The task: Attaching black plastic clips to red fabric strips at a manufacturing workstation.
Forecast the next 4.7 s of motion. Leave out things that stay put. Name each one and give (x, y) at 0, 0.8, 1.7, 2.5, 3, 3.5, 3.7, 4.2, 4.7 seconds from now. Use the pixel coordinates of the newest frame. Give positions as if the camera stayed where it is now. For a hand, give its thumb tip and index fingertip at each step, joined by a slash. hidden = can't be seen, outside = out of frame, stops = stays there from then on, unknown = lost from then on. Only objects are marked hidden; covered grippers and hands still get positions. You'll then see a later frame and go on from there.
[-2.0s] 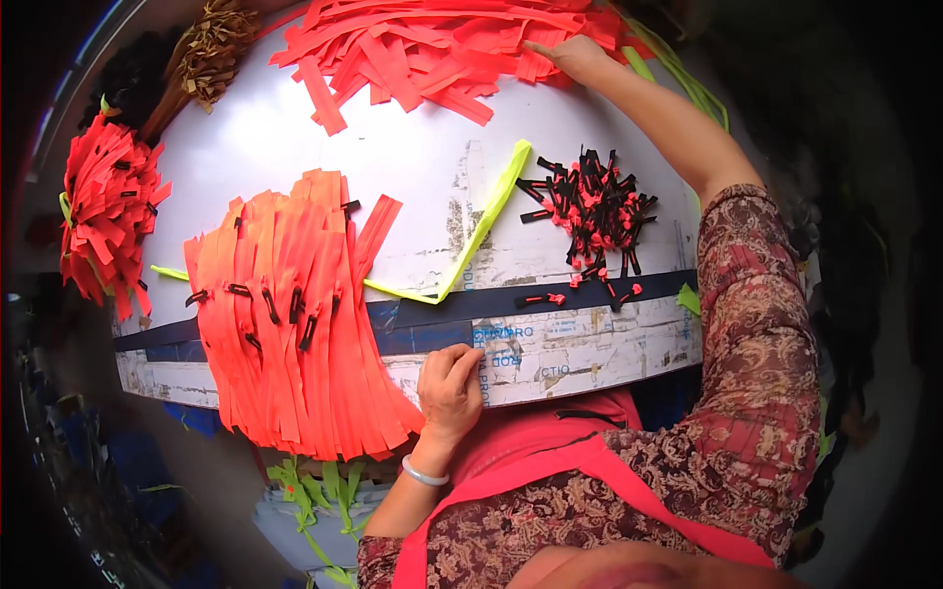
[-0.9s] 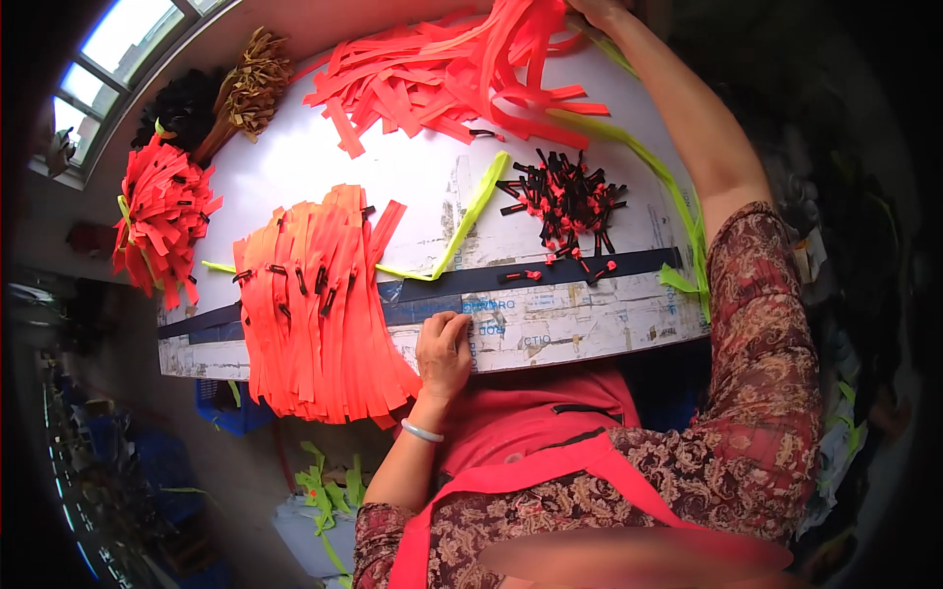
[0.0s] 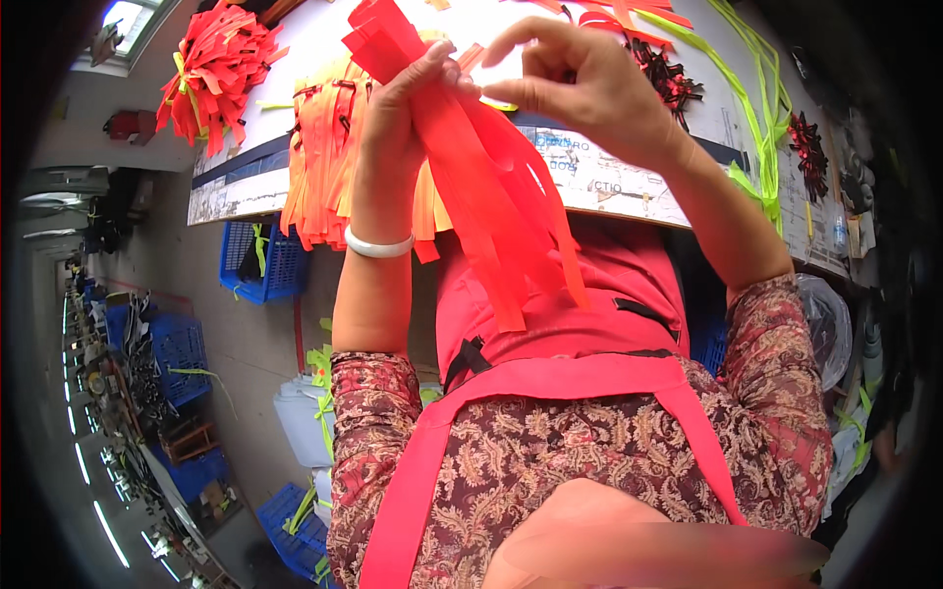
bundle of red fabric strips: (460, 147) (415, 233) (448, 245) (476, 187) (446, 230) (477, 219) (470, 207) (460, 203) (444, 240)
single red fabric strip: (616, 21) (616, 21) (616, 21) (616, 21) (616, 21) (616, 21) (587, 24) (494, 204) (494, 226)
left hand: (433, 51)/(449, 51) (398, 168)/(414, 167) (471, 230)/(475, 220) (490, 189)/(498, 185) (472, 196)/(469, 196) (505, 180)/(506, 181) (451, 161)/(468, 177) (470, 194)/(468, 172) (465, 217)/(463, 208)
right hand: (491, 110)/(488, 81) (486, 255)/(496, 252) (451, 192)/(446, 184) (463, 235)/(459, 217) (483, 245)/(478, 228) (500, 115)/(492, 110) (557, 64)/(550, 59) (476, 179)/(479, 179) (471, 206)/(471, 203)

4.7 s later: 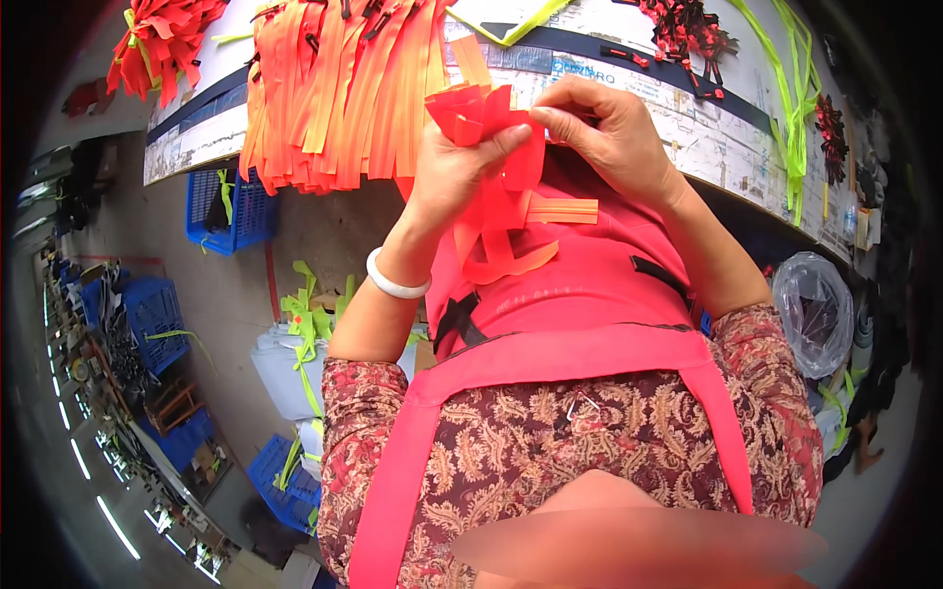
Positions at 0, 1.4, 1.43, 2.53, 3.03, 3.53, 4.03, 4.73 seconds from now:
bundle of red fabric strips: (483, 169) (520, 190) (521, 190) (528, 197) (529, 201) (518, 200) (523, 203) (513, 195)
single red fabric strip: (525, 155) (549, 183) (550, 182) (546, 199) (546, 204) (538, 205) stops
left hand: (523, 135)/(519, 120) (544, 164)/(544, 162) (547, 164)/(547, 163) (556, 183)/(557, 180) (556, 186)/(558, 182) (547, 184)/(547, 180) (545, 181)/(549, 178) (535, 179)/(539, 174)
right hand: (541, 117)/(535, 114) (576, 164)/(564, 166) (570, 168)/(562, 172) (580, 172)/(561, 178) (584, 174)/(571, 178) (572, 179)/(564, 194) (545, 209)/(543, 197) (547, 198)/(546, 198)

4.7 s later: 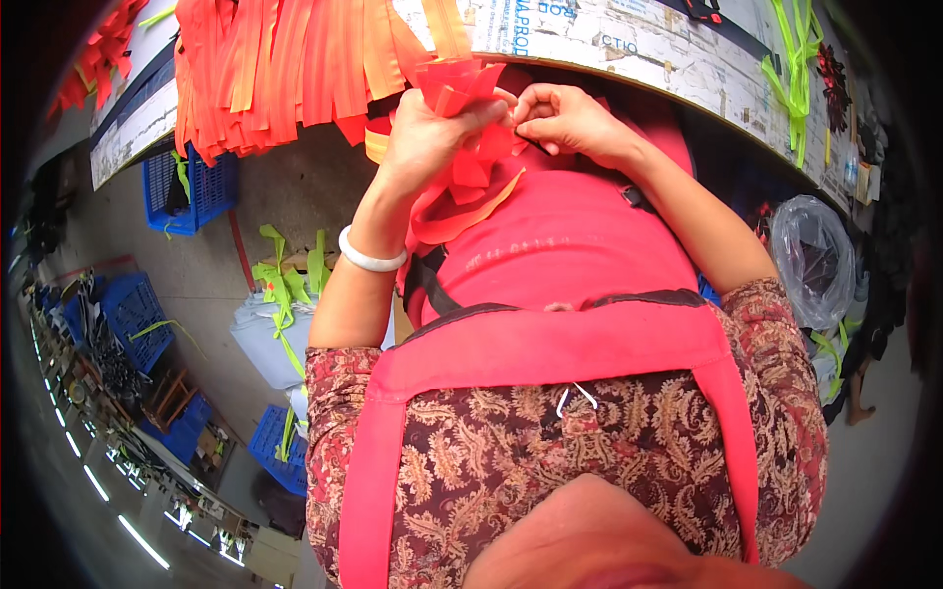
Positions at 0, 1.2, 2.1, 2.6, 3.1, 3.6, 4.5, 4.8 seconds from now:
bundle of red fabric strips: (466, 133) (444, 149) (437, 152) (438, 138) (399, 152) (410, 152) (395, 160) (384, 164)
single red fabric strip: (501, 141) (480, 145) (471, 148) (480, 132) (446, 143) (460, 146) (425, 145) (408, 146)
black plastic clip with red slider: hidden (513, 106) (518, 101) (487, 155) (454, 152) (477, 159) (438, 158) (423, 171)
left hand: (500, 106)/(506, 98) (480, 121)/(485, 108) (465, 119)/(470, 108) (473, 116)/(473, 103) (442, 110)/(437, 105) (454, 121)/(449, 116) (423, 134)/(423, 110) (416, 143)/(416, 117)
right hand: (521, 133)/(519, 132) (512, 110)/(505, 104) (488, 216)/(483, 202) (494, 102)/(484, 109) (477, 113)/(476, 117) (486, 118)/(487, 124) (437, 123)/(436, 109) (415, 156)/(410, 134)

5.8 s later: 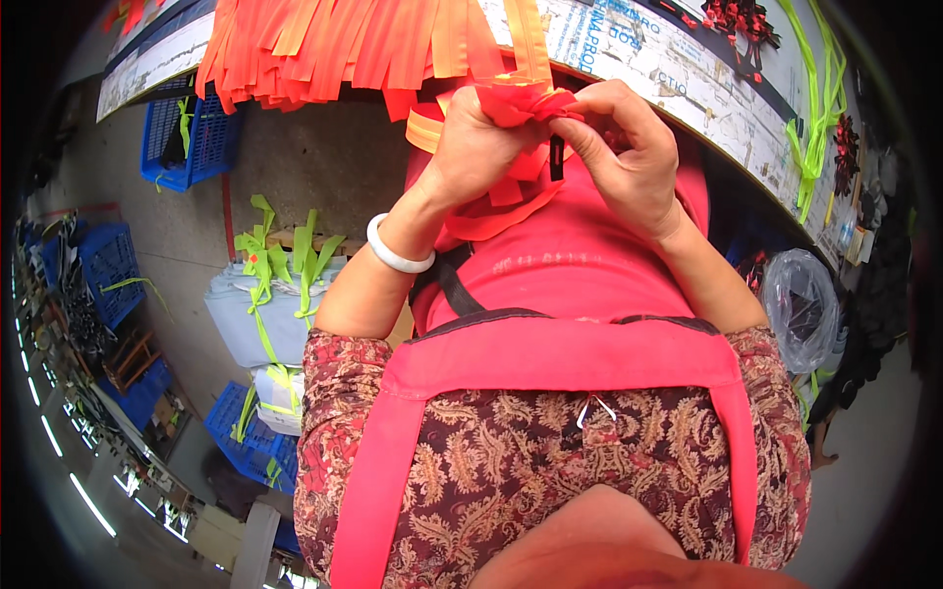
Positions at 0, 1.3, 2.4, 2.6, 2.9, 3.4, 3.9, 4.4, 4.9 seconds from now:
bundle of red fabric strips: (516, 130) (504, 148) (520, 145) (518, 147) (516, 143) (527, 143) (520, 136) stops
single red fabric strip: (548, 121) (544, 139) (559, 139) (557, 141) (555, 142) (564, 145) (562, 136) (558, 136) (561, 143)
black plastic clip with red slider: (557, 155) (555, 160) (571, 149) (569, 156) (569, 152) (579, 153) (575, 140) (566, 138) (570, 146)
left hand: (555, 125)/(563, 106) (550, 134)/(555, 118) (560, 127)/(561, 113) (558, 130)/(559, 117) (555, 125)/(556, 114) (563, 124)/(566, 116) (562, 107)/(561, 98) (557, 104)/(556, 96) (562, 112)/(563, 101)
right hand: (558, 127)/(565, 110) (564, 129)/(561, 115) (587, 118)/(573, 106) (582, 121)/(570, 112) (578, 122)/(569, 110) (584, 122)/(575, 111) (591, 116)/(582, 114) (592, 126)/(582, 125) (596, 126)/(586, 125)

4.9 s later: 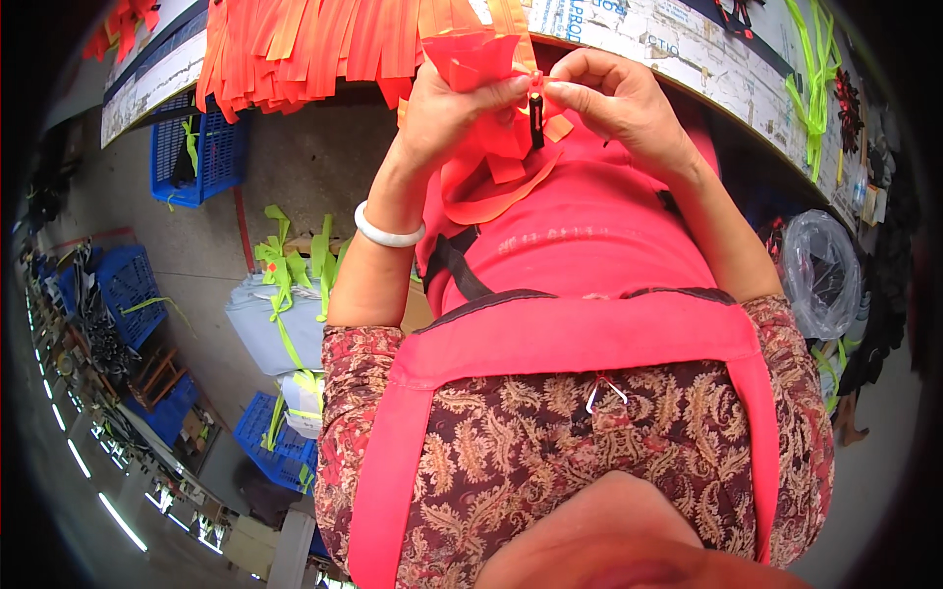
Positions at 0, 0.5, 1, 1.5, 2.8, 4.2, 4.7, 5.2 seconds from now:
bundle of red fabric strips: (483, 118) (494, 106) (488, 108) (479, 120) (471, 130) (286, 133) (339, 117) (343, 70)
single red fabric strip: (526, 115) (539, 100) (525, 100) (509, 108) (497, 120) outside hidden hidden
black plastic clip with red slider: (536, 116) (575, 96) (541, 119) (524, 129) (515, 148) (300, 24) hidden hidden
left hand: (522, 83)/(522, 72) (533, 87)/(531, 71) (525, 96)/(530, 74) (516, 104)/(521, 81) (513, 114)/(517, 93) (264, 44)/(289, 29) (422, 11)/(430, 2) outside
right hand: (557, 91)/(551, 93) (562, 73)/(553, 76) (537, 86)/(533, 73) (525, 96)/(522, 84) (509, 111)/(508, 93) outside unknown

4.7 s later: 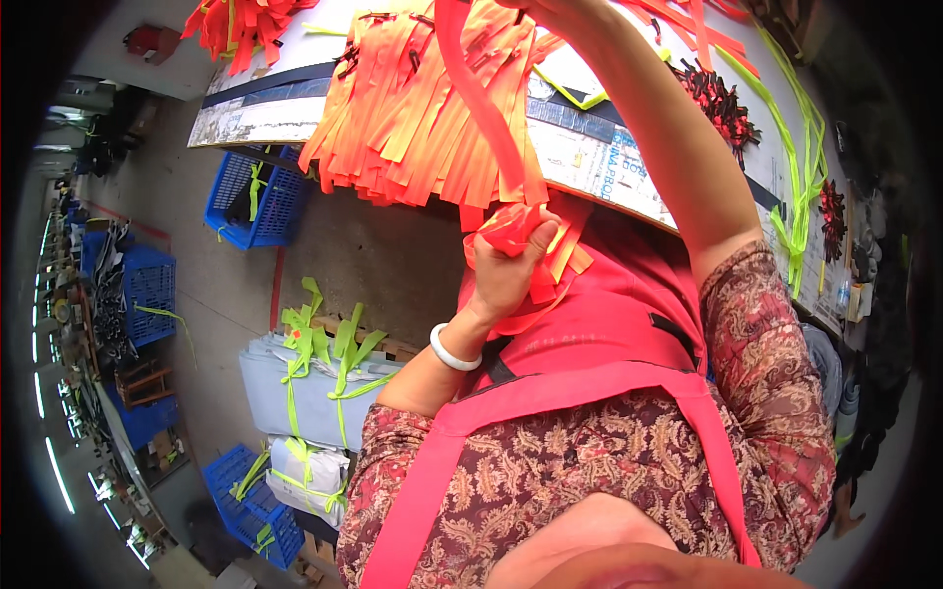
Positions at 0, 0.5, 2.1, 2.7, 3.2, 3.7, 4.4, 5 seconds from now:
bundle of red fabric strips: (523, 247) (508, 224) (557, 239) (569, 239) (566, 244) (560, 244) (558, 245) (550, 247)
single red fabric strip: (479, 100) (418, 106) hidden hidden hidden hidden hidden hidden
black plastic clip with red slider: hidden hidden hidden (599, 220) (603, 223) (592, 224) (595, 232) (584, 239)
left hand: (552, 227)/(552, 222) (527, 189)/(528, 186) (581, 223)/(579, 227) (588, 222)/(590, 223) (584, 231)/(586, 229) (579, 232)/(583, 229) (577, 236)/(579, 236) (568, 239)/(570, 241)
right hand: outside (541, 156)/(532, 155) (591, 229)/(591, 236) (608, 220)/(596, 217) (610, 222)/(596, 222) (594, 226)/(593, 222) (595, 236)/(590, 230) (579, 244)/(575, 235)

